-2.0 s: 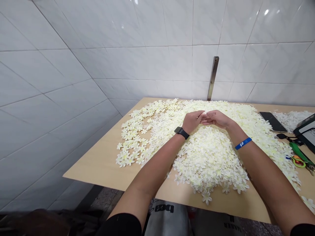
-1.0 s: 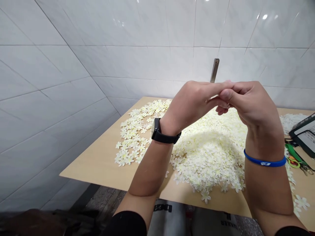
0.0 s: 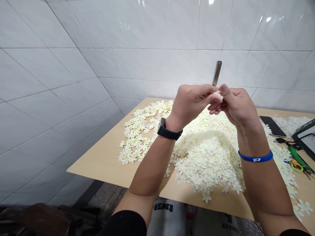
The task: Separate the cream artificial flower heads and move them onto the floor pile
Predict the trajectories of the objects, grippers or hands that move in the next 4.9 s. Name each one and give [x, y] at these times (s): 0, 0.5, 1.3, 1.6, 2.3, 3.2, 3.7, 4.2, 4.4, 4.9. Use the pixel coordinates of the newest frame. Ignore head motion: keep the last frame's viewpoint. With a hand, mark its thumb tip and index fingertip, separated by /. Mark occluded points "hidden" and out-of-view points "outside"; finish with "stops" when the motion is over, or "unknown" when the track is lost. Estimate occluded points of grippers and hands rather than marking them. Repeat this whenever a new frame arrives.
stack of cream fabric flowers: [219, 96] [219, 86] [215, 90] [219, 90] [212, 97] [208, 105] [207, 118] stops
left hand: [219, 95]/[221, 93] [217, 94]/[225, 81] [224, 84]/[212, 105] [220, 85]/[211, 105] [213, 92]/[205, 107] [204, 104]/[205, 107] [206, 117]/[206, 116] [203, 115]/[203, 117] [202, 114]/[203, 114] [203, 115]/[204, 117]
right hand: [221, 84]/[212, 102] [218, 88]/[213, 92] [218, 85]/[223, 105] [217, 87]/[223, 104] [210, 94]/[218, 106] [208, 103]/[212, 110] [205, 115]/[209, 119] stops

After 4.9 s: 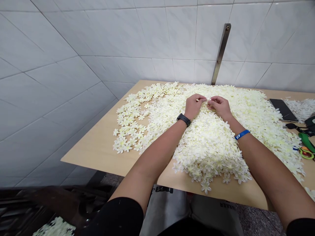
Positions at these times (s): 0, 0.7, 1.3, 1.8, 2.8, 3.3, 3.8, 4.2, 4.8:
left hand: [205, 99]/[206, 101] [205, 99]/[207, 101] [204, 99]/[204, 101] [206, 99]/[208, 99] [201, 96]/[203, 94] [205, 98]/[206, 100] [204, 98]/[205, 97] [203, 97]/[204, 99] [205, 98]/[206, 100]

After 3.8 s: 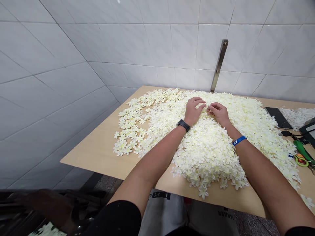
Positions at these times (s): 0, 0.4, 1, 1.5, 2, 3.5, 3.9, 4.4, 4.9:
left hand: [204, 104]/[205, 104] [202, 104]/[203, 106] [205, 105]/[206, 107] [204, 104]/[205, 106] [204, 105]/[205, 107] [197, 101]/[195, 103] [207, 105]/[207, 105] stops

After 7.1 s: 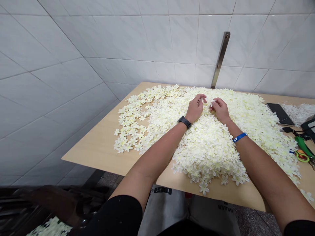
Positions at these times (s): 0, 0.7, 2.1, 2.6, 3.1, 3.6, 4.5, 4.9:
left hand: [203, 101]/[207, 100] [208, 99]/[204, 105] [206, 101]/[209, 102] [207, 101]/[205, 101] [210, 103]/[210, 100] [206, 100]/[205, 102] [207, 101]/[206, 104] [203, 99]/[205, 98]

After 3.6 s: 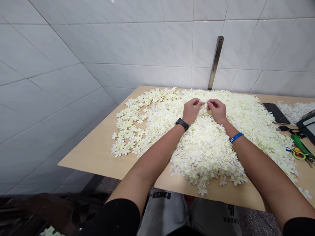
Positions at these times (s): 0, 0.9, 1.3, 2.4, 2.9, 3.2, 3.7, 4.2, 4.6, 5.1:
stack of cream fabric flowers: hidden hidden hidden hidden hidden hidden [133, 136] [221, 126] [219, 133] [219, 133]
left hand: [203, 102]/[201, 104] [204, 102]/[203, 105] [200, 101]/[201, 99] [154, 58]/[161, 57] unknown

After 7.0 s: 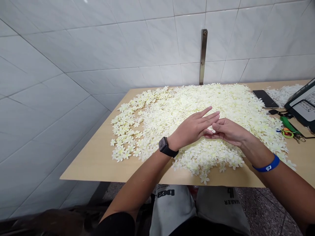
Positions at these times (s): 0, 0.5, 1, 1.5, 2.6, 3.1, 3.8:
left hand: [209, 128]/[222, 117] [207, 125]/[218, 117] [206, 124]/[219, 116] [209, 127]/[218, 118] [207, 127]/[220, 116] [205, 123]/[215, 117] [209, 124]/[211, 124]
right hand: [211, 124]/[207, 131] [211, 121]/[205, 125] [210, 123]/[205, 122] [206, 125]/[206, 125] [208, 124]/[205, 122] [210, 124]/[206, 124] [210, 124]/[204, 122]

